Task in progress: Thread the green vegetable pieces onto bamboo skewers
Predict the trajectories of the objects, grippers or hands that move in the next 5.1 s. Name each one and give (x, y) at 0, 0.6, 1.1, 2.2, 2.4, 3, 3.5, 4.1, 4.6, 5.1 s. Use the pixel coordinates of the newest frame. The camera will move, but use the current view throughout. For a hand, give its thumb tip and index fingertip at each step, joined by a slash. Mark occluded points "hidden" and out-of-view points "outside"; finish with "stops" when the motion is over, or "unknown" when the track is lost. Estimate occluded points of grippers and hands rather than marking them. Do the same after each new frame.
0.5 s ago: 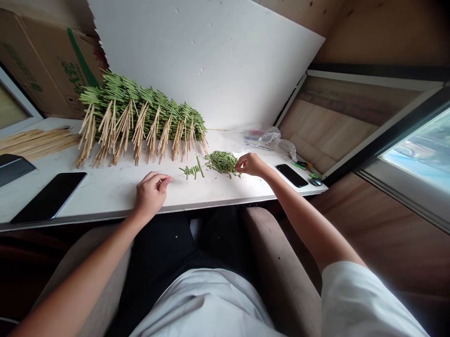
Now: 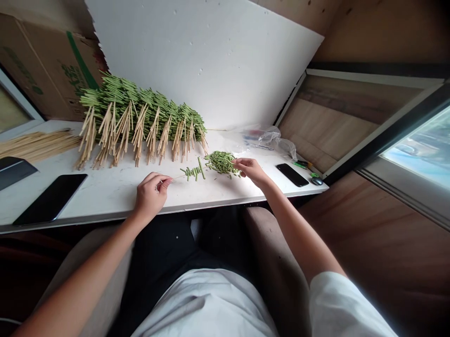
bamboo skewer with green vegetable pieces: (189, 174) (194, 176) (195, 178) (196, 178) (196, 179) (199, 180) (192, 176) (190, 175) (189, 175) (186, 172)
green vegetable piece: (233, 164) (219, 173) (213, 176) (213, 176) (213, 176) (214, 178) (206, 169) (204, 169) (203, 168) (200, 167)
left hand: (169, 179)/(171, 181) (174, 180)/(176, 183) (176, 182)/(178, 185) (176, 182)/(179, 185) (176, 183)/(179, 185) (178, 184)/(181, 187) (172, 180)/(175, 183) (170, 180)/(173, 182) (169, 180)/(172, 182) (165, 178)/(168, 180)
right hand: (232, 165)/(230, 164) (224, 167)/(220, 170) (222, 169)/(218, 173) (221, 172)/(220, 172) (221, 172)/(219, 174) (216, 175)/(215, 178) (247, 159)/(241, 160) (241, 176)/(243, 179) (241, 173)/(242, 176) (221, 184)/(220, 184)

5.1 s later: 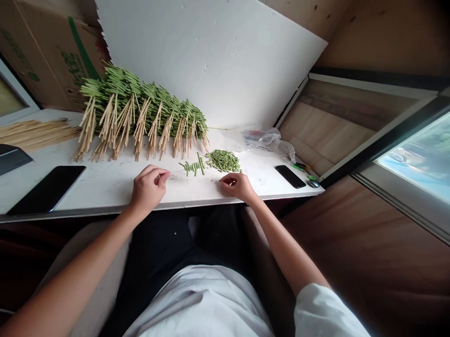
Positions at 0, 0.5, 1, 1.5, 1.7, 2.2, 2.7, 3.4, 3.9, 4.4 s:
green vegetable piece: (202, 164) (200, 163) (195, 161) (193, 160) (194, 160) (195, 161) (196, 164) stops
left hand: (167, 173)/(169, 175) (165, 173)/(168, 174) (160, 170)/(163, 172) (159, 169)/(161, 171) (159, 170)/(162, 172) (161, 170)/(163, 172) (164, 173)/(164, 174) stops
right hand: (221, 182)/(221, 182) (219, 175)/(216, 179) (206, 175)/(206, 179) (204, 179)/(204, 183) (204, 179)/(204, 184) (214, 168)/(211, 168) (240, 165)/(235, 164) (232, 177)/(232, 177) (231, 170)/(230, 169) (240, 173)/(236, 171)

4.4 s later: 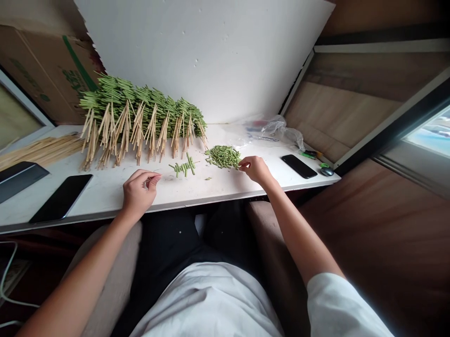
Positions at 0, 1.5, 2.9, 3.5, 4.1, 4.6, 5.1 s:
right hand: (241, 168)/(237, 166) (201, 175)/(201, 174) (221, 162)/(223, 167) (231, 155)/(236, 164) (238, 154)/(236, 154) (237, 155)/(234, 154) unknown

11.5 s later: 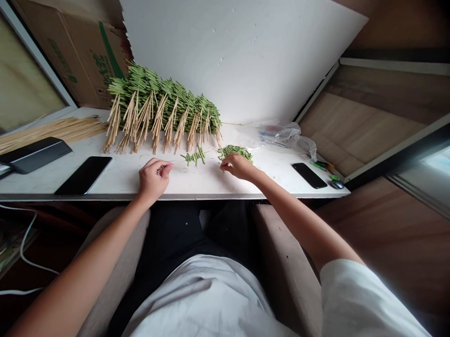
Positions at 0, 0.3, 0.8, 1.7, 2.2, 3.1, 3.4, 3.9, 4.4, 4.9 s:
short green vegetable scrap: hidden hidden hidden hidden hidden (248, 171) (270, 167) (302, 138) hidden hidden
right hand: (224, 167)/(221, 170) (224, 166)/(222, 169) (226, 164)/(225, 166) (228, 164)/(230, 168) (233, 169)/(234, 173) (252, 168)/(253, 172) (272, 165)/(272, 169) (303, 137)/(300, 143) (315, 153)/(307, 152) (272, 179)/(266, 182)

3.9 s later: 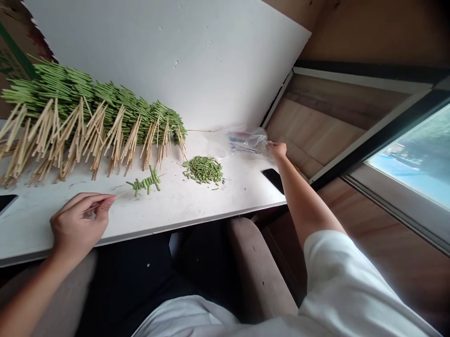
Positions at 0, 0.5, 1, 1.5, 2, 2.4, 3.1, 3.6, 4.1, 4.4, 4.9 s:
bamboo skewer with green vegetable pieces: (138, 187) (139, 188) (141, 189) (143, 191) (150, 188) (158, 186) (162, 189) (167, 189) stops
green vegetable piece: (155, 178) (157, 179) (159, 180) (161, 183) (168, 180) (175, 179) (179, 182) (183, 179) stops
green vegetable piece: hidden hidden hidden hidden hidden (223, 169) (224, 170) (204, 179) (198, 182) (192, 183) (188, 185)
left hand: (112, 199)/(114, 198) (112, 200)/(114, 200) (111, 201)/(113, 199) (116, 200)/(115, 200) (123, 198)/(123, 197) (133, 196)/(134, 196) (137, 197)/(138, 197) (141, 201)/(144, 200) stops
right hand: (268, 143)/(267, 150) (280, 160)/(273, 159) (241, 194)/(235, 198) (228, 185)/(223, 186) (235, 168)/(229, 167) (227, 169)/(220, 166) (223, 170)/(224, 170) (207, 175)/(205, 176) (200, 181)/(199, 174) (198, 181)/(197, 178) (196, 183)/(195, 178)

